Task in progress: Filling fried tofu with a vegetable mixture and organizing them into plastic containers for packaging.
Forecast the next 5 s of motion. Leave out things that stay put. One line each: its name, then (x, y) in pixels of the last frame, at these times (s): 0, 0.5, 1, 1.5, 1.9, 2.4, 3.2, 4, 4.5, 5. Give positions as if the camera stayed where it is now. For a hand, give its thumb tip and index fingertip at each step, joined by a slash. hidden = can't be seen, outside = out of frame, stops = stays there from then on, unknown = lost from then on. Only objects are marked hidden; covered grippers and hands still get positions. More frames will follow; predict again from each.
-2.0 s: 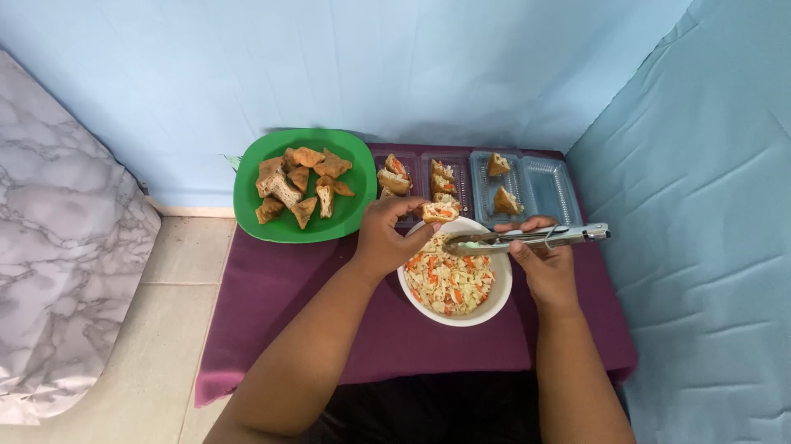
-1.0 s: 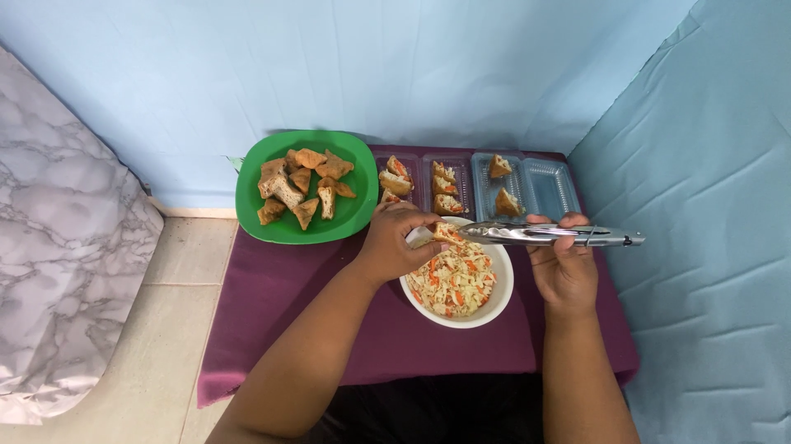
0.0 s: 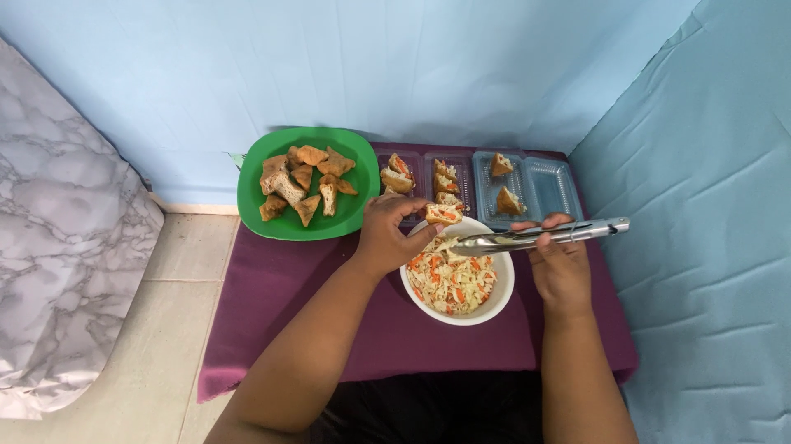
metal tongs: (540, 236) (553, 232) (551, 233) (551, 233) (547, 234) (528, 242) (538, 240) (529, 239) (511, 241) (556, 230)
stuffed fried tofu piece: (444, 215) (449, 231) (450, 233) (450, 234) (439, 209) (442, 211) (441, 212) (438, 208) (439, 210) (450, 228)
left hand: (437, 228)/(428, 206) (441, 242)/(436, 220) (442, 247)/(440, 223) (443, 245)/(441, 224) (432, 223)/(424, 207) (436, 224)/(424, 204) (434, 226)/(425, 205) (430, 224)/(422, 209) (430, 223)/(420, 204) (441, 240)/(439, 219)
right hand: (543, 236)/(549, 228) (582, 233)/(572, 224) (574, 235)/(568, 222) (578, 236)/(573, 222) (556, 238)/(560, 227) (503, 247)/(522, 235) (547, 247)/(551, 228) (520, 253)/(535, 229) (490, 256)/(510, 236) (571, 235)/(575, 222)

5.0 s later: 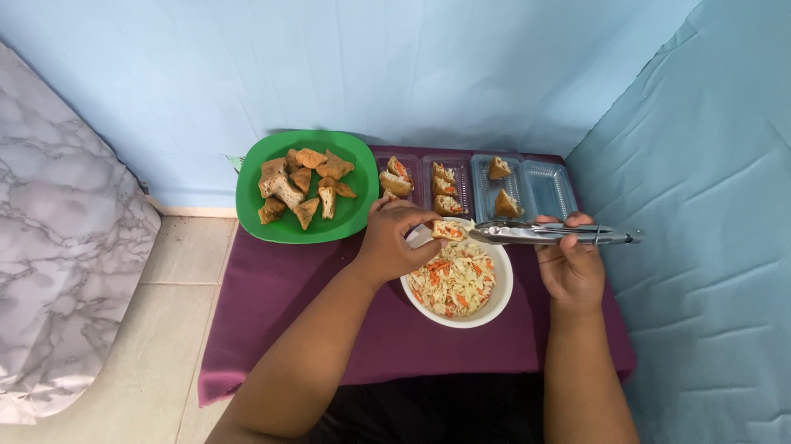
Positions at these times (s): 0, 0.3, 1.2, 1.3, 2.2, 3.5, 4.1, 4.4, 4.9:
metal tongs: (555, 233) (545, 237) (543, 239) (549, 236) (542, 239) (549, 235) (540, 234) (535, 239) (551, 236)
right hand: (570, 237)/(574, 225) (559, 244)/(563, 229) (558, 243)/(562, 231) (568, 241)/(570, 229) (550, 243)/(557, 232) (572, 237)/(569, 225) (559, 242)/(560, 228) (546, 245)/(550, 233) (571, 236)/(568, 228)

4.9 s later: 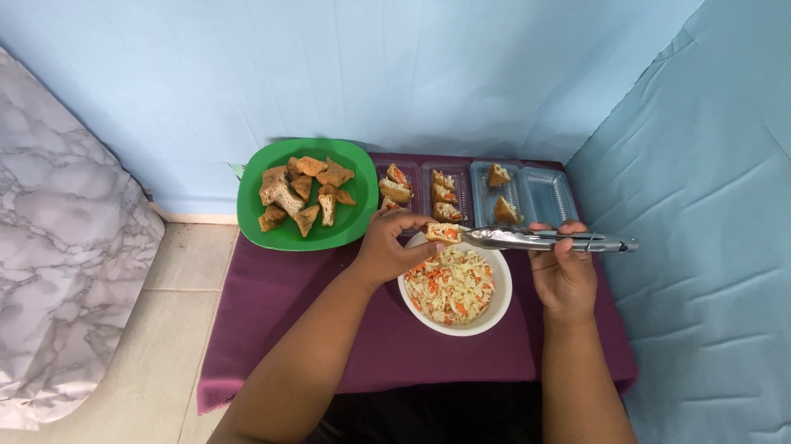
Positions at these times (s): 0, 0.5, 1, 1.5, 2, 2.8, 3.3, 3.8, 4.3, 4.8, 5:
metal tongs: (549, 241) (543, 241) (527, 248) (531, 249) (547, 245) (554, 241) (543, 243) (541, 246) (550, 240) (536, 248) (542, 248)
right hand: (568, 240)/(566, 232) (563, 243)/(562, 232) (502, 257)/(530, 236) (511, 252)/(530, 242) (559, 248)/(565, 235) (580, 242)/(576, 233) (555, 244)/(559, 236) (533, 244)/(553, 240) (572, 244)/(571, 234) (546, 253)/(551, 240) (553, 249)/(557, 239)

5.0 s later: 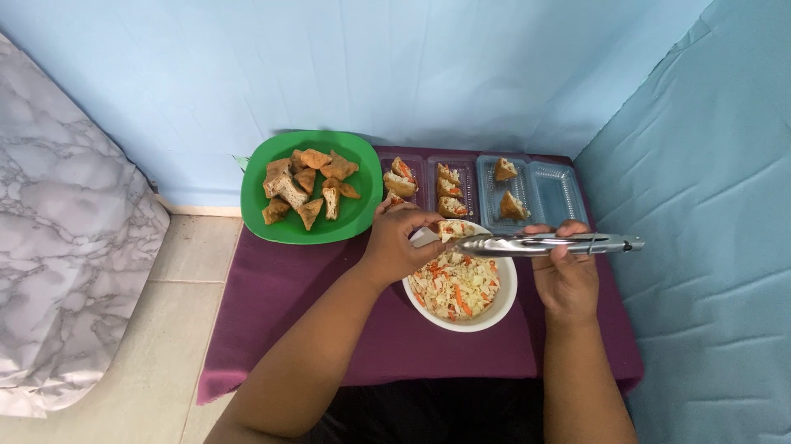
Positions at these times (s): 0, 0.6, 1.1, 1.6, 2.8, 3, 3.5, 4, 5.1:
right hand: (560, 245)/(564, 235) (558, 249)/(563, 236) (549, 247)/(560, 237) (579, 238)/(583, 228) (576, 243)/(580, 233) (576, 243)/(580, 234) (557, 249)/(567, 240) (556, 248)/(565, 237) (569, 251)/(574, 239)

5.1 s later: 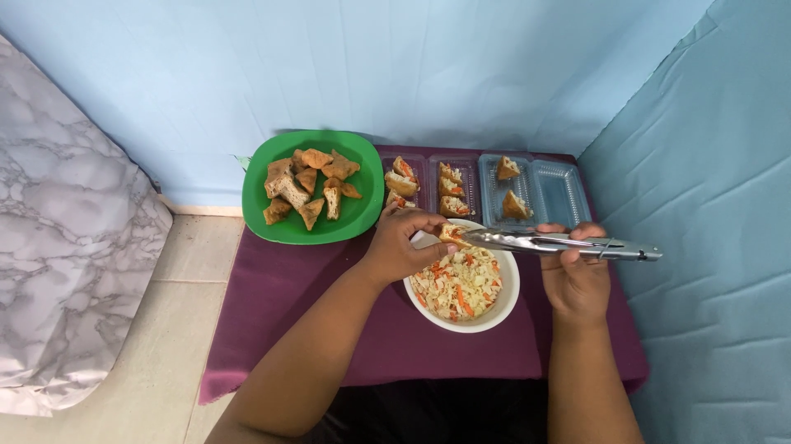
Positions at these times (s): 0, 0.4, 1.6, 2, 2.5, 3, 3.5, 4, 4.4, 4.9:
metal tongs: (561, 244) (560, 243) (553, 249) (564, 245) (576, 239) (576, 240) (558, 251) (578, 240) (560, 211) (546, 215)
stuffed fried tofu piece: (454, 234) (458, 238) (453, 230) (453, 230) (446, 219) (452, 223) (447, 222) (452, 232) stops
left hand: (452, 250)/(444, 228) (452, 252)/(444, 229) (449, 243)/(440, 222) (450, 244)/(438, 222) (440, 231)/(435, 210) (446, 236)/(437, 217) (441, 235)/(432, 215) (443, 245)/(438, 222) stops
right hand: (574, 250)/(578, 238) (579, 249)/(580, 236) (547, 269)/(569, 246) (570, 257)/(583, 245) (580, 244)/(593, 233) (585, 244)/(594, 230) (531, 246)/(557, 239) (580, 233)/(593, 229) (556, 215)/(569, 196) (567, 208)/(565, 202)

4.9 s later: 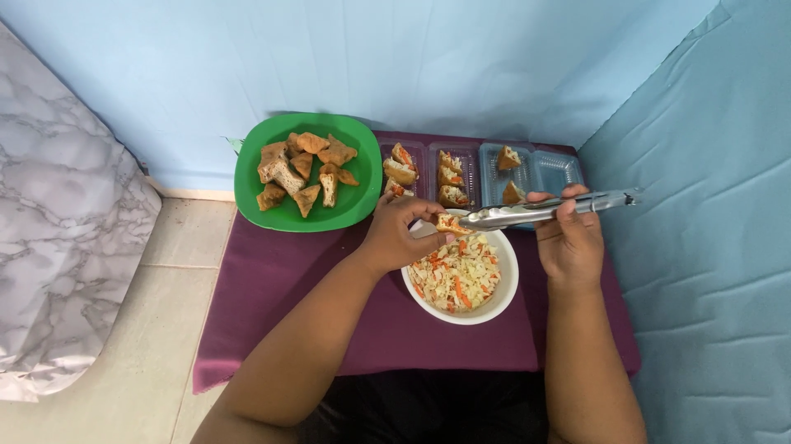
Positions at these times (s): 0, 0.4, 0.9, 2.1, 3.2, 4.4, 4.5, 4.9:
metal tongs: (551, 208) (545, 210) (551, 209) (550, 213) (553, 209) (527, 238) (528, 235) (537, 235)
stuffed fried tofu piece: (451, 223) (452, 226) (454, 227) (455, 227) (452, 218) (453, 210) stops
left hand: (447, 240)/(441, 215) (449, 238)/(442, 216) (450, 238)/(444, 216) (452, 241)/(445, 217) (448, 232)/(442, 210) (443, 225)/(435, 203) stops
right hand: (573, 202)/(570, 196) (569, 202)/(565, 198) (581, 203)/(573, 197) (567, 218)/(568, 202) (583, 204)/(576, 200) (505, 241)/(520, 227) (504, 238)/(517, 228) (540, 250)/(536, 217)

